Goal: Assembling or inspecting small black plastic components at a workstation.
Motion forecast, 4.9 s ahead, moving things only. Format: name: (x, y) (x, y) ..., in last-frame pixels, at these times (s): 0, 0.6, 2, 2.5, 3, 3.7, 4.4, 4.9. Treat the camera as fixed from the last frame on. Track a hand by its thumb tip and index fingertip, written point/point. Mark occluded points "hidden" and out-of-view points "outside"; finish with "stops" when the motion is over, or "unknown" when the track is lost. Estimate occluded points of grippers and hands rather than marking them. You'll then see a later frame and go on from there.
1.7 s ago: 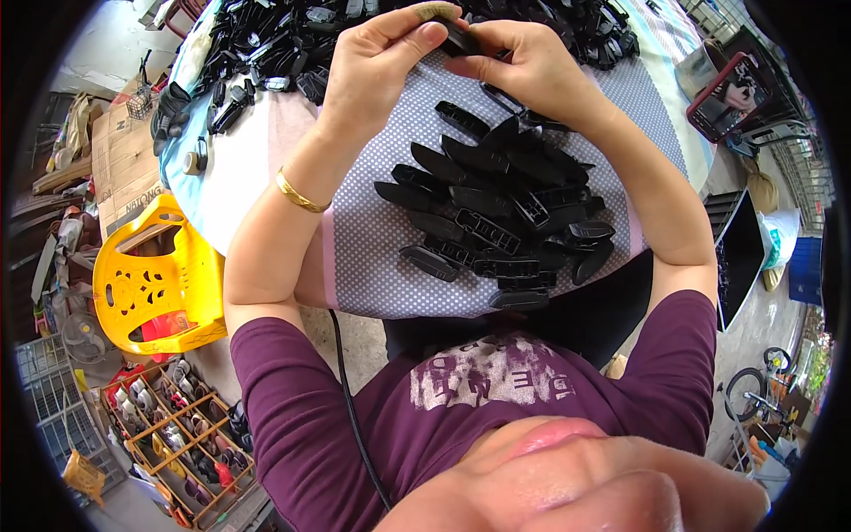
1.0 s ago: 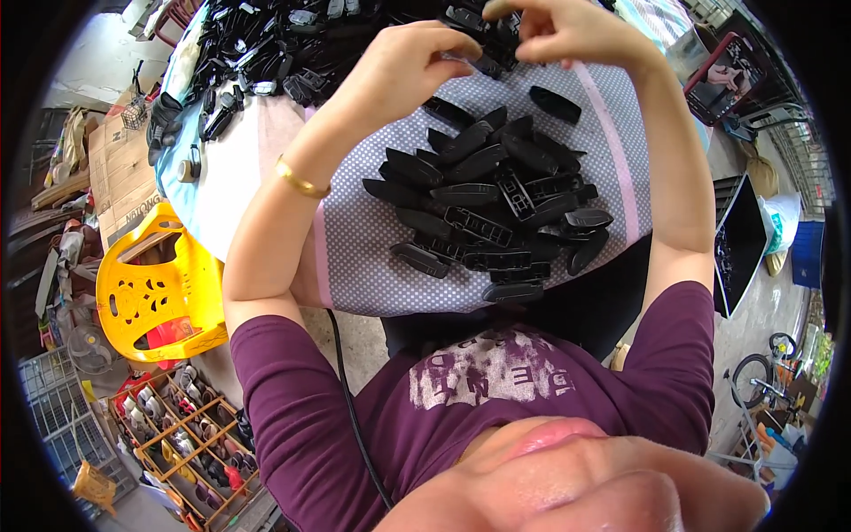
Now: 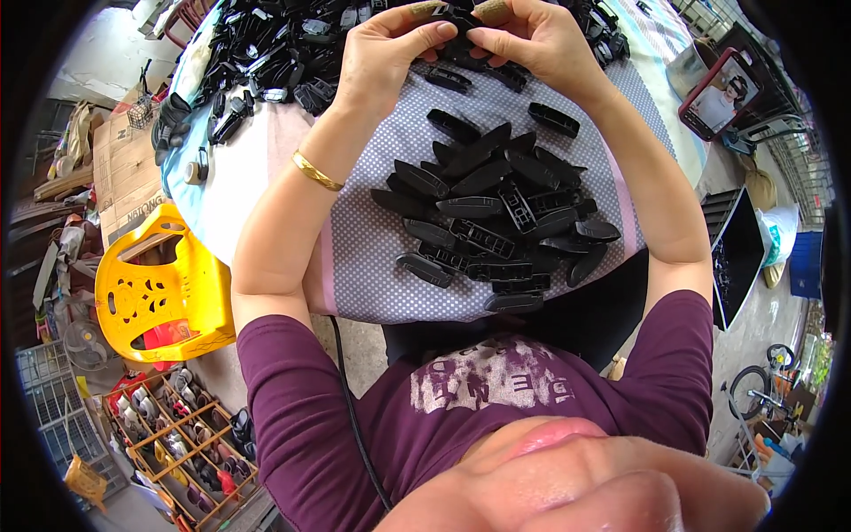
black plastic clip: hidden hidden (441, 10) (455, 13) (456, 19) (444, 135) stops
black plastic clip: hidden hidden hidden hidden hidden hidden (482, 56) (469, 14)
left hand: (435, 33)/(434, 14) (433, 32)/(453, 12) (430, 27)/(422, 7) (429, 27)/(426, 1) (421, 20)/outside (466, 63)/(481, 27) (487, 72)/(501, 46) (443, 20)/(446, 2)
right hand: (468, 42)/(465, 27) (443, 65)/(440, 42) (462, 33)/(453, 15) (462, 35)/(455, 5) (446, 43)/(451, 24) (528, 3)/outside outside (482, 25)/(482, 7)

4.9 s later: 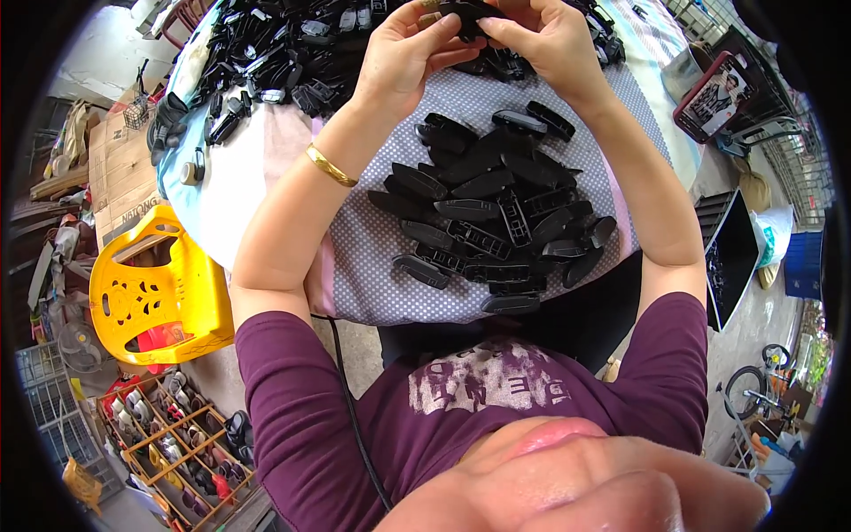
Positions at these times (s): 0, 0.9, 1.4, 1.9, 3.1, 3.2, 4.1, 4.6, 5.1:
black plastic clip: (468, 17) (469, 22) (495, 128) hidden hidden hidden hidden hidden hidden
black plastic clip: hidden hidden hidden hidden (474, 11) (482, 15) (470, 14) (471, 28) (490, 81)
left hand: (442, 23)/(445, 6) (440, 18)/(453, 3) (498, 94)/(506, 69) (465, 65)/(466, 57) (447, 20)/(456, 7) (455, 27)/(470, 19) (446, 26)/(446, 2) (446, 23)/outside (504, 144)/(543, 96)
right hand: (481, 29)/(481, 10) (461, 49)/(462, 41) (605, 14)/(613, 17) outside (479, 17)/(476, 12) (489, 5)/(485, 2) (471, 34)/outside (462, 49)/(458, 31) outside

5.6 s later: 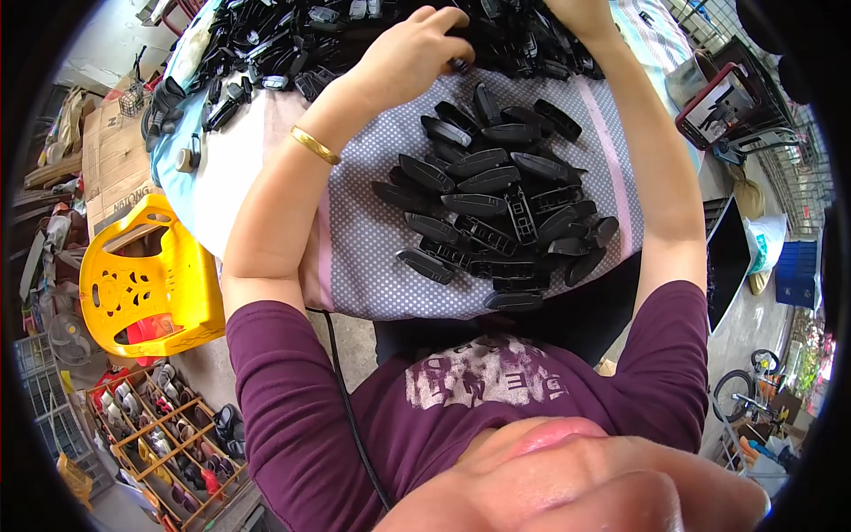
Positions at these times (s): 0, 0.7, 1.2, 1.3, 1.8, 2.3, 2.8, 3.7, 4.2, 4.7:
black plastic clip: (459, 63) (466, 12) (468, 9) (473, 9) (471, 17) (474, 137) stops
left hand: (444, 55)/(473, 44) (441, 10)/(454, 0) (442, 9)/outside (443, 9)/outside (449, 3)/outside (473, 61)/(480, 34) (466, 74)/(468, 57) (455, 24)/(469, 11) (445, 13)/outside (439, 9)/outside
right hand: outside (478, 24)/outside (482, 26)/outside (483, 24)/outside (455, 43)/(454, 21) outside outside (474, 24)/outside (480, 24)/(477, 1) (458, 24)/(467, 2)

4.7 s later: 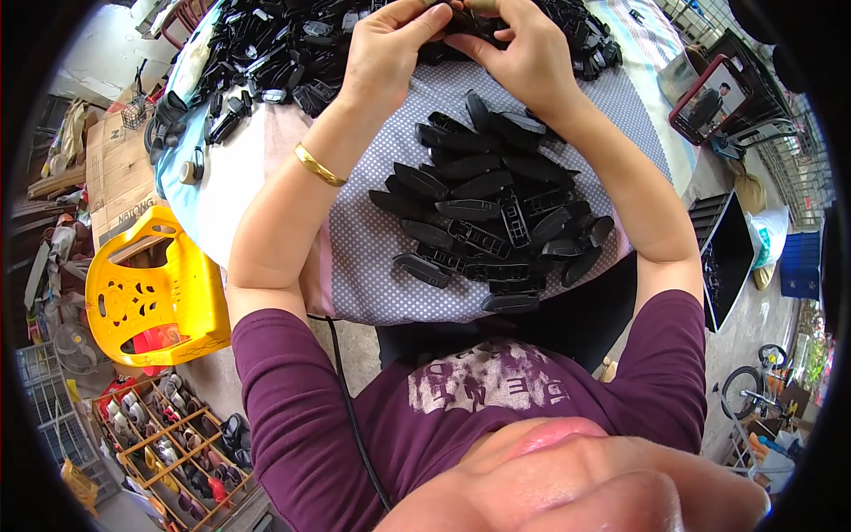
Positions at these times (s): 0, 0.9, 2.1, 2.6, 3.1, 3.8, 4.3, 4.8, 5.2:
black plastic clip: (463, 20) (462, 42) (495, 124) hidden hidden hidden hidden hidden hidden
black plastic clip: hidden hidden hidden (489, 18) (481, 23) (477, 26) (503, 99) (522, 176) (522, 176)
left hand: (436, 16)/(443, 1) (451, 29)/(449, 3) (490, 78)/(506, 67) (450, 24)/(464, 18) (451, 27)/(454, 3) (442, 15)/(465, 3) (528, 145)/(557, 123) (514, 62)/(527, 57) (442, 50)/(443, 30)
right hand: (455, 30)/(463, 9) (451, 63)/(454, 29) outside outside (484, 13)/(475, 20) (462, 54)/(461, 42) outside outside outside/(482, 1)

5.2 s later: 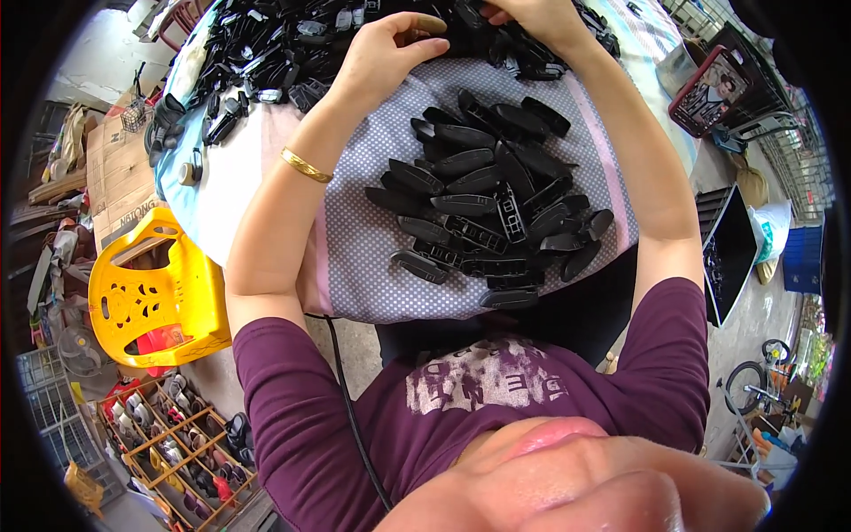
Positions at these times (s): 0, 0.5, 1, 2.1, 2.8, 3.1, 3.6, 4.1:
black plastic clip: (469, 13) (451, 13) (445, 17) (449, 27) (467, 134) stops
left hand: (431, 47)/(432, 27) (423, 28)/outside (413, 18)/outside (413, 29)/(432, 8) (461, 81)/(484, 68) (416, 12)/(416, 2) (400, 6)/outside (437, 39)/(434, 12)
right hand: outside (463, 9)/(454, 20) (458, 17)/(449, 27) (433, 60)/(435, 40) (501, 21)/(483, 11) (467, 33)/(459, 21) (452, 54)/(439, 9) (459, 17)/(450, 21)

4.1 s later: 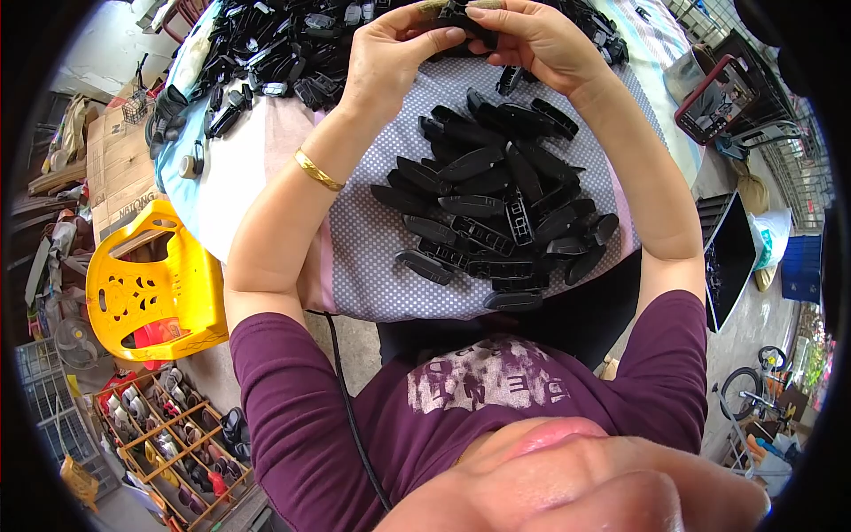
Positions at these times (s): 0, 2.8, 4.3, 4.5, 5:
black plastic clip: hidden (457, 18) (452, 13) (454, 11) (489, 28)
left hand: (446, 37)/(444, 9) (425, 6)/(450, 7) (433, 14)/outside (422, 7)/outside (474, 41)/(487, 8)
right hand: (469, 16)/(459, 19) (474, 6)/(487, 7) (460, 7)/(447, 25) (444, 23)/(438, 34) outside

